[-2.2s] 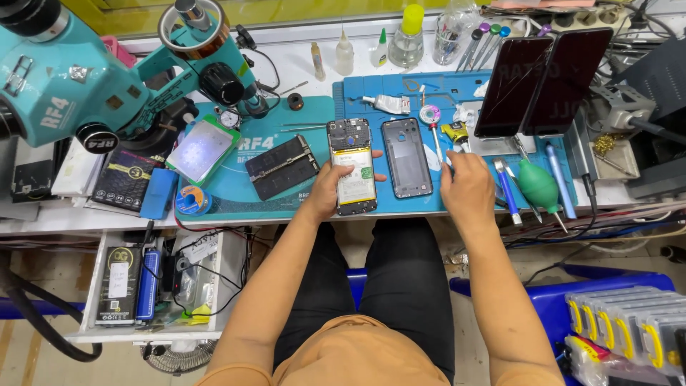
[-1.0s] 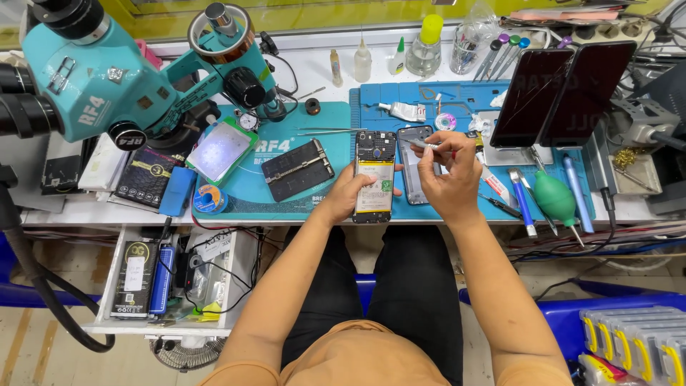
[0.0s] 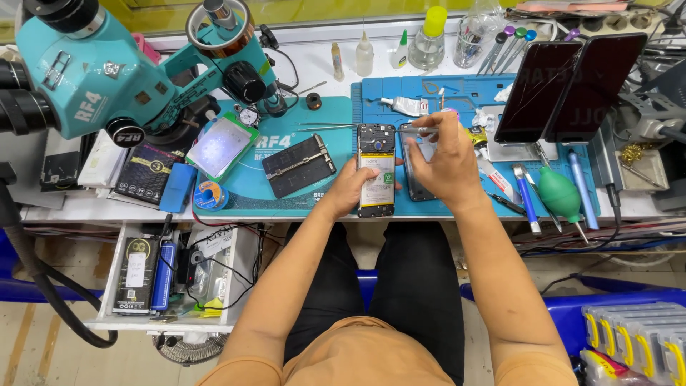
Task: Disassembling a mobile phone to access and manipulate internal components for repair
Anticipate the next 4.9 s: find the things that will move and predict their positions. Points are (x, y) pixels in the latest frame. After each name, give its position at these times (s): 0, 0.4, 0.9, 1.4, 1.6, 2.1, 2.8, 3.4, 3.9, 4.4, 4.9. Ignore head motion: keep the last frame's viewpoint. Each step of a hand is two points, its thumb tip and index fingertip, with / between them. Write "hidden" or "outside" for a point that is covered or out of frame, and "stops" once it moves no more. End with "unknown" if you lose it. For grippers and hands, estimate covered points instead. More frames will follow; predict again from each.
opened phone with exposed battery: (376, 170) (376, 170) (375, 169) (367, 163) (364, 161) (367, 162) stops
silver precision screwdriver with red cap: (420, 131) (424, 130) (422, 129) (444, 136) (430, 149) (414, 149) (389, 150) (391, 136) (392, 147) (400, 145) (446, 147)
black motherboard cover plate: (376, 138) (377, 139) (377, 137) (362, 131) (359, 129) (362, 130) (370, 134) stops
left hand: (382, 171)/(390, 154) (380, 170)/(388, 156) (381, 169)/(388, 155) (372, 160)/(387, 145) (368, 158)/(382, 140) (375, 154)/(378, 143) (374, 163)/(374, 153) (382, 164)/(384, 154) (382, 170)/(386, 161) (380, 170)/(385, 159) (377, 161)/(386, 149)
right hand: (413, 138)/(424, 130) (415, 125)/(433, 129) (421, 136)/(436, 128) (434, 133)/(448, 133) (423, 147)/(434, 145) (418, 150)/(426, 148) (390, 150)/(399, 151) (377, 134)/(393, 137) (392, 163)/(392, 150) (398, 149)/(402, 143) (443, 142)/(439, 139)

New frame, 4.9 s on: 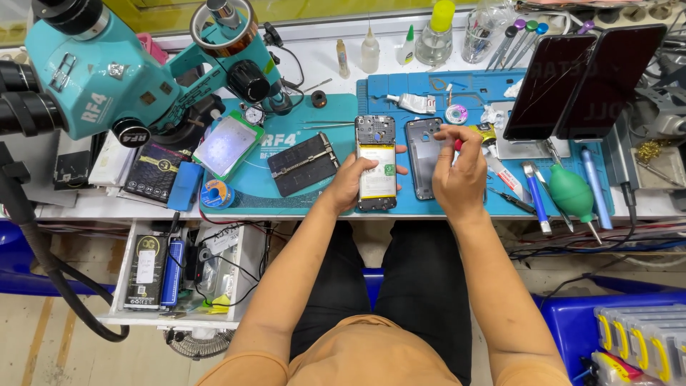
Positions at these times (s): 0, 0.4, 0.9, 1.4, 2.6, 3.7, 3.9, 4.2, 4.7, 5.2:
opened phone with exposed battery: (376, 163) (379, 170) (380, 169) (356, 153) (355, 152) (357, 153) (355, 151) (355, 153) (356, 152) (350, 142)
silver precision screwdriver with red cap: (454, 144) (447, 144) (439, 144) (431, 144) (440, 96) (428, 112) (418, 156) (416, 160) (414, 167) (411, 173)
black motherboard cover plate: (376, 130) (384, 138) (386, 136) (415, 136) (408, 153) stops
left hand: (383, 158)/(392, 146) (386, 168)/(392, 153) (384, 169)/(391, 152) (352, 150)/(366, 125) (339, 145)/(372, 129) (342, 145)/(376, 131) (341, 144)/(373, 129) (339, 143)/(374, 129) (313, 134)/(374, 129) (318, 128)/(367, 116)
right hand: (451, 138)/(447, 136) (397, 152)/(393, 111) (401, 150)/(397, 113) (425, 153)/(425, 111) (432, 88)/(432, 93) (410, 109)/(423, 111) (401, 152)/(414, 154) (403, 177)/(400, 180) (392, 184)/(388, 164) (421, 184)/(411, 159)

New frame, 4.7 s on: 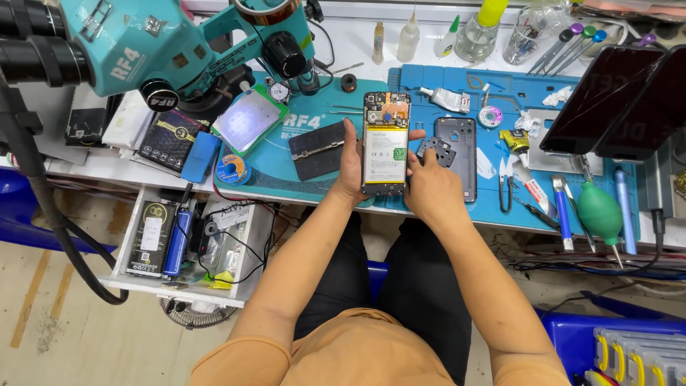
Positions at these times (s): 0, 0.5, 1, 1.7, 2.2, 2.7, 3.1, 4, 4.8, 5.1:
opened phone with exposed battery: (386, 144) (379, 132) stops
silver precision screwdriver with red cap: (441, 166) (438, 172) (477, 171) (443, 166) (428, 167) (428, 163) (434, 162) (451, 172) (449, 163) (447, 162)
left hand: (344, 119)/(408, 121) (348, 113)/(400, 107) (341, 114)/(395, 104) (347, 121)/(396, 109) (349, 124)/(396, 110) (387, 122)/(413, 117) (396, 128)/(418, 123) (404, 144)/(411, 123) stops
right hand: (414, 180)/(413, 160) (447, 184)/(439, 158) (471, 188)/(476, 148) (437, 164)/(456, 156) (417, 162)/(436, 173) (430, 168)/(440, 166) (429, 162)/(447, 165) (455, 175)/(467, 174) (451, 165)/(463, 167) (449, 163)/(460, 166)

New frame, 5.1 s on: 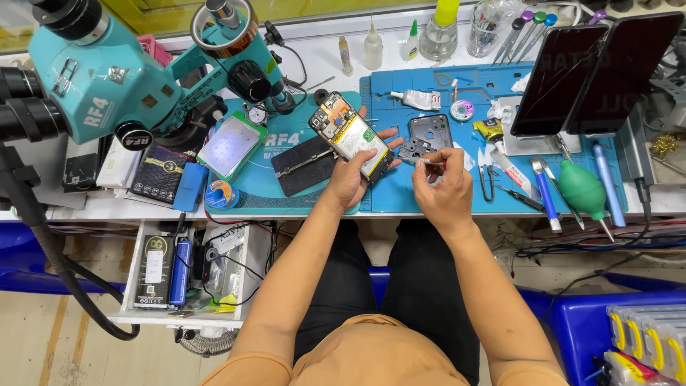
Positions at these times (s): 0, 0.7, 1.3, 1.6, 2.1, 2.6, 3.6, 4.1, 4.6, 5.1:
silver precision screwdriver with red cap: (421, 162) (422, 162) (422, 161) (422, 161) (433, 166) (431, 174) (426, 163) stops
left hand: (378, 151)/(381, 128) (379, 154)/(381, 128) (378, 154)/(381, 129) (379, 156)/(383, 130) (376, 153)/(380, 127) (386, 158)/(394, 136) stops
right hand: (423, 162)/(434, 163) (419, 158)/(430, 160) (423, 162)/(436, 161) (422, 164)/(435, 160) (436, 164)/(446, 167) (435, 173)/(445, 173) (430, 161)/(439, 163) (430, 157)/(440, 161) (423, 154)/(436, 164) (421, 159)/(435, 167)

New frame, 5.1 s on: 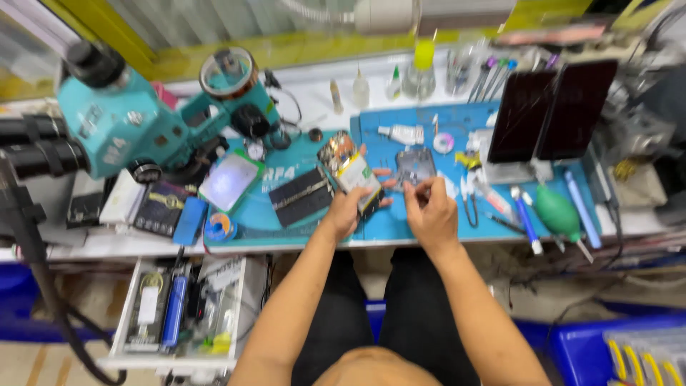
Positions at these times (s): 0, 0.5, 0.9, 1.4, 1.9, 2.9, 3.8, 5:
opened phone with exposed battery: (352, 175) (350, 169) (349, 169) (345, 168) (341, 171) stops
left hand: (374, 188)/(379, 169) (369, 184)/(376, 165) (366, 185)/(369, 164) (362, 186)/(367, 165) (359, 187)/(366, 169) (358, 186)/(366, 171) (359, 188)/(368, 170) (358, 189)/(360, 163)
right hand: (407, 187)/(420, 194) (407, 180)/(422, 184) (399, 172)/(415, 184) (404, 172)/(414, 182) (397, 176)/(412, 187) (395, 183)/(409, 190) (398, 183)/(410, 180) (415, 188)/(420, 187)

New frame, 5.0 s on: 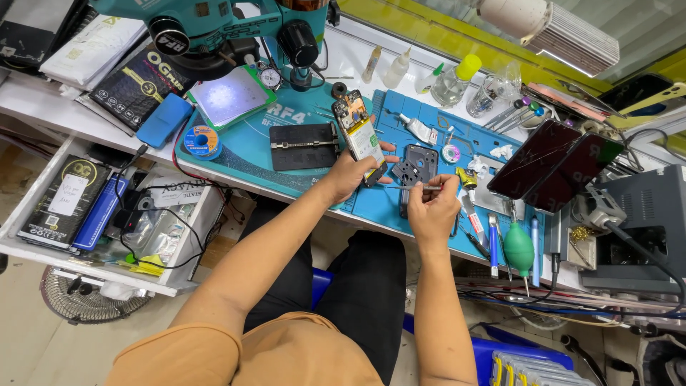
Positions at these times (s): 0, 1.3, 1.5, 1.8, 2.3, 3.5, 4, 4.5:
opened phone with exposed battery: (360, 137) (372, 143) (374, 144) (378, 146) (378, 146) (363, 137) stops
silver precision screwdriver with red cap: (418, 188) (422, 191) (422, 190) (424, 189) (434, 189) (408, 192) (401, 192) (408, 191)
left hand: (377, 163)/(387, 138) (384, 174)/(394, 145) (385, 177)/(396, 149) (384, 177)/(397, 156) (384, 176)/(396, 156) (380, 162)/(386, 137) (381, 159)/(389, 149) (381, 161)/(386, 145)
right hand: (423, 184)/(430, 185) (429, 187)/(437, 186) (426, 186)/(434, 185) (427, 184)/(436, 184) (434, 183)/(442, 183) (411, 184)/(418, 191) (397, 190)/(408, 196) (405, 185)/(416, 190)

